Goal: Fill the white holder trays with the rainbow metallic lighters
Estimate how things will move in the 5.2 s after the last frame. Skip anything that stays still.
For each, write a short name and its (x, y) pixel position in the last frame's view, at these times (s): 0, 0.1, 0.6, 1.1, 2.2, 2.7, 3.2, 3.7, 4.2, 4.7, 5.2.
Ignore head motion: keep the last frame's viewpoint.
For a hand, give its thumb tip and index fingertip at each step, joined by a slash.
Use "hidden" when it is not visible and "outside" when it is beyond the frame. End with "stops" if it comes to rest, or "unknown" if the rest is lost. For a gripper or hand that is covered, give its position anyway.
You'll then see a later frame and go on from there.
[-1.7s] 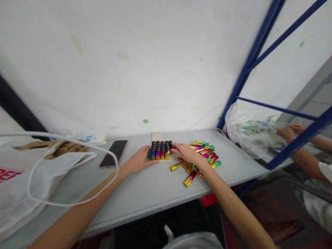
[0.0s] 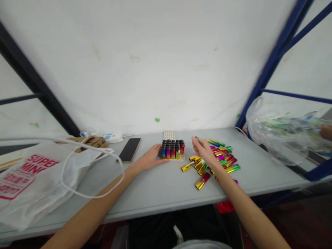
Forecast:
green and gold metallic lighter: (197, 140) (198, 143) (197, 146) (191, 146) (183, 152) stops
magenta and gold metallic lighter: hidden hidden hidden hidden hidden (208, 141) (197, 140) (193, 143) (192, 147) (191, 145) (187, 152)
right hand: (193, 138)/(195, 147) (191, 140)/(197, 150) (191, 143)/(196, 150) (188, 145)/(191, 151) (191, 148)/(193, 150) (207, 141)/(207, 141) (197, 133)/(196, 144) (188, 139)/(191, 148) (186, 144)/(191, 152) (186, 144)/(188, 148) (183, 150)/(188, 155)

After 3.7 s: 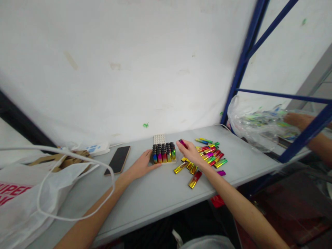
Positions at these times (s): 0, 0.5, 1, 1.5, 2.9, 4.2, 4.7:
white holder tray full of lighters: (164, 154) (164, 154) (164, 154) (164, 154) (164, 154) (165, 137) (165, 137)
white holder tray with open slots: (159, 139) (159, 139) (159, 139) (159, 139) (158, 140) (167, 152) (171, 152)
magenta and gold metallic lighter: (183, 145) (183, 148) (182, 147) (178, 153) (173, 137) stops
left hand: (161, 164)/(159, 152) (161, 164)/(159, 151) (161, 164)/(159, 151) (161, 165)/(159, 151) (161, 166)/(158, 153) (157, 149)/(153, 146) (172, 163)/(165, 152)
right hand: (177, 142)/(181, 150) (176, 146)/(182, 153) (176, 146)/(178, 150) (173, 153)/(179, 157) (160, 140)/(157, 140) (165, 155)/(167, 146) (190, 151)/(185, 150)

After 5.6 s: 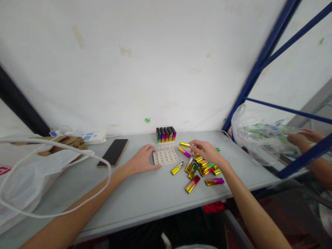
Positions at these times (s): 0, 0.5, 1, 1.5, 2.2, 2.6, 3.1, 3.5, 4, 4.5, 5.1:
white holder tray with open slots: (165, 157) (172, 162) stops
silver and gold metallic lighter: (185, 145) (177, 148) (180, 147) (180, 145) (167, 149) stops
silver and gold metallic lighter: (177, 168) (177, 168) (177, 168) (177, 168) (177, 168) (177, 168) (176, 172) (179, 155) (181, 148) (179, 152) (171, 157)
left hand: (159, 166)/(157, 155) (168, 170)/(164, 156) stops
right hand: (190, 147)/(187, 147) (176, 139)/(175, 145) (179, 142)/(182, 152) (179, 139)/(179, 150) (165, 149)/(166, 148) (162, 153)/(164, 152) (183, 173)/(180, 171) (183, 158)/(180, 156) (179, 140)/(177, 143) (179, 144)/(179, 155) (168, 152)/(170, 154)

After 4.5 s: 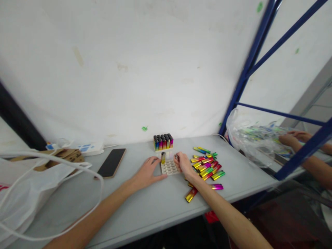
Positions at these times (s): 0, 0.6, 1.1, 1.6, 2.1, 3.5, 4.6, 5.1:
silver and gold metallic lighter: (177, 158) (169, 164) (165, 161) (164, 162) (164, 162) (164, 162) (164, 162) hidden
blue and gold metallic lighter: (200, 150) (200, 150) (200, 150) (199, 149) (199, 149) (175, 156) (169, 158) (164, 160)
right hand: (177, 151)/(178, 162) (166, 160)/(168, 161) (164, 161)/(164, 162) (191, 153)/(190, 153) (201, 152)/(199, 151) (169, 153)/(173, 160) (168, 159)/(171, 164) (164, 165)/(169, 166)

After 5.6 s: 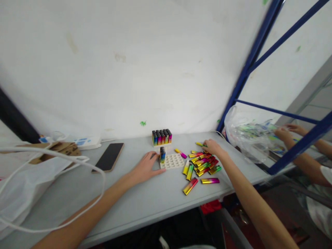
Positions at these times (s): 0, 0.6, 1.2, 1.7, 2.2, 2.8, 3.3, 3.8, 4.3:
green and gold metallic lighter: (194, 143) (182, 139) (177, 148) (180, 149) (174, 154) (168, 160) (163, 162) stops
red and gold metallic lighter: hidden hidden hidden hidden hidden (196, 152) (196, 152) (197, 151) (189, 140)

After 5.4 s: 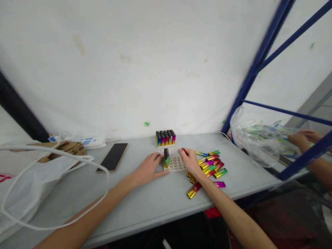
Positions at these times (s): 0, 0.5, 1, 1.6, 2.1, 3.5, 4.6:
red and gold metallic lighter: (184, 151) (175, 154) (170, 164) (166, 167) stops
magenta and gold metallic lighter: (183, 153) (183, 153) (183, 153) (183, 153) (185, 151) (188, 151) (170, 158)
left hand: (168, 172)/(166, 159) (168, 172)/(166, 159) (169, 173)/(166, 160) (169, 172)/(166, 160) (168, 172)/(166, 159) (163, 177)/(166, 161) (163, 177)/(165, 160)
right hand: (179, 149)/(183, 158) (174, 153)/(176, 158) (168, 166)/(172, 168) (180, 157)/(181, 158) (188, 153)/(188, 151) (181, 149)/(186, 156) (170, 160)/(170, 160)

